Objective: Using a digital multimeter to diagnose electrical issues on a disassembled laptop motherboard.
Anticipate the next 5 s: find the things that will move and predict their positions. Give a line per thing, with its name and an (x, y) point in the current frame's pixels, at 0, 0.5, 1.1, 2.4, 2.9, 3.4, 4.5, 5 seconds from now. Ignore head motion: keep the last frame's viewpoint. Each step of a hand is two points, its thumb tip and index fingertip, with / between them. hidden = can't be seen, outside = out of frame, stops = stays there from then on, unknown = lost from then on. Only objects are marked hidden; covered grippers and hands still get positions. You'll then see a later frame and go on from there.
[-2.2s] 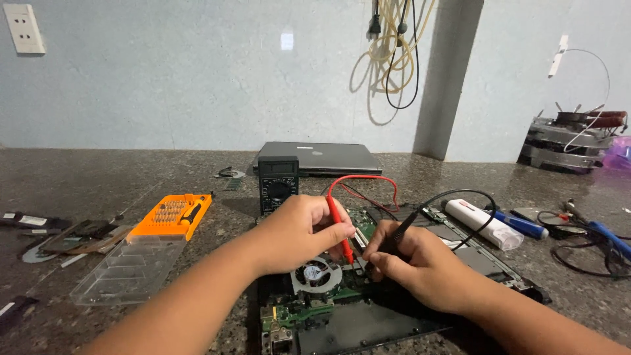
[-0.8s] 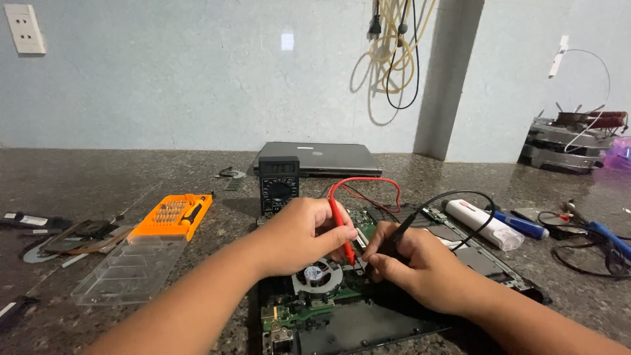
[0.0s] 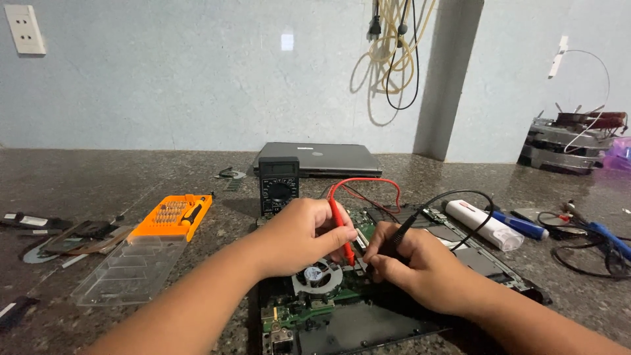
black multimeter probe: (393, 239) (393, 238) (394, 239) (438, 198) (438, 199) (437, 198) (404, 243) (401, 240)
left hand: (355, 233)/(351, 241) (355, 233)/(351, 241) (355, 233)/(351, 240) (354, 224)/(352, 232) (356, 227)/(355, 239) (357, 230)/(356, 238) (346, 217)/(352, 224) (349, 226)/(355, 232)
right hand: (371, 260)/(371, 263) (371, 261)/(371, 264) (369, 261)/(367, 266) (428, 192)/(431, 210) (424, 193)/(424, 214) (422, 192)/(423, 217) (371, 260)/(370, 263) (367, 257)/(374, 264)

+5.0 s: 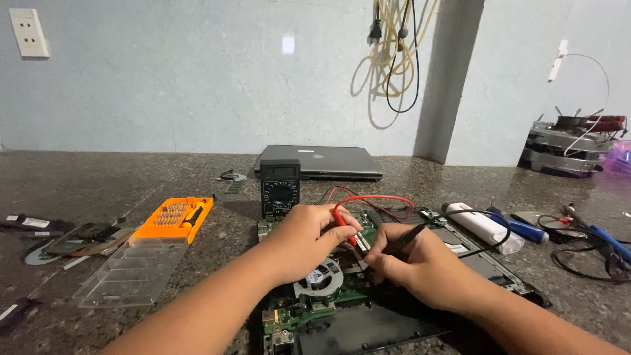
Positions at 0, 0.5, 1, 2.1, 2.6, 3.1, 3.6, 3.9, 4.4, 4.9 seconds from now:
left hand: (350, 228)/(356, 235) (351, 229)/(356, 237) (353, 228)/(355, 239) (351, 213)/(350, 228) (354, 220)/(350, 238) (357, 226)/(356, 239) (361, 233)/(358, 244) stops

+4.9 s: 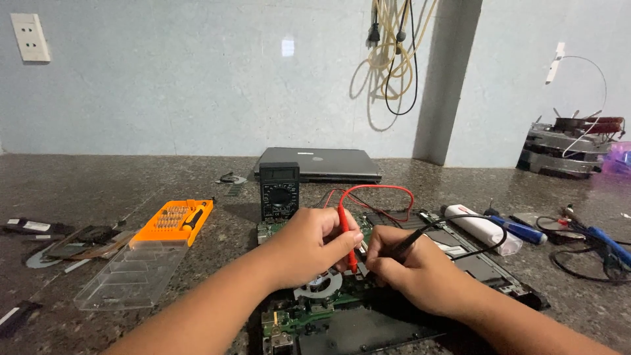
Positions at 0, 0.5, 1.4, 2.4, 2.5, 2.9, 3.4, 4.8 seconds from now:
black multimeter probe: (400, 248) (387, 243) (384, 241) (391, 238) (397, 235) (389, 241) stops
right hand: (372, 263)/(375, 271) (360, 259)/(370, 268) (364, 252)/(369, 262) (372, 248)/(377, 256) (377, 243)/(382, 252) (366, 255)/(372, 259) stops

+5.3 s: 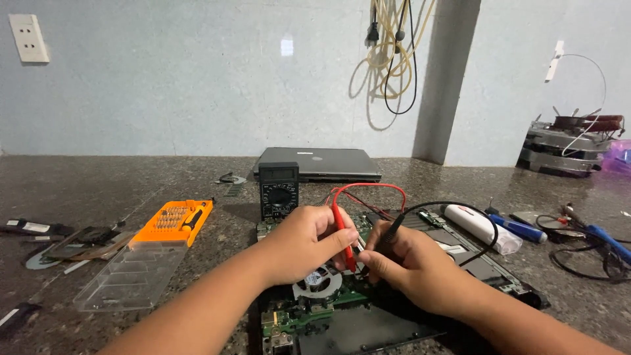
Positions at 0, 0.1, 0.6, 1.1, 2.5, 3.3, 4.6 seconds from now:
left hand: (356, 234)/(353, 242) (356, 234)/(353, 242) (356, 234)/(353, 244) (356, 235)/(354, 243) (356, 233)/(353, 242) (356, 233)/(352, 241) (350, 222)/(349, 229)

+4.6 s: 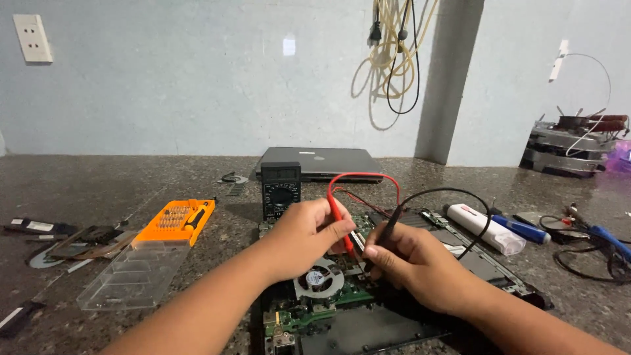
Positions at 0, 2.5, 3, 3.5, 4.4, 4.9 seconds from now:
red multimeter probe: (342, 227) (316, 235) (316, 235) (316, 235) (323, 223) (317, 207)
black multimeter probe: (385, 234) (358, 213) (358, 213) (358, 213) (371, 225) (415, 209)
right hand: (367, 250)/(369, 257) (595, 203)/(571, 184) unknown

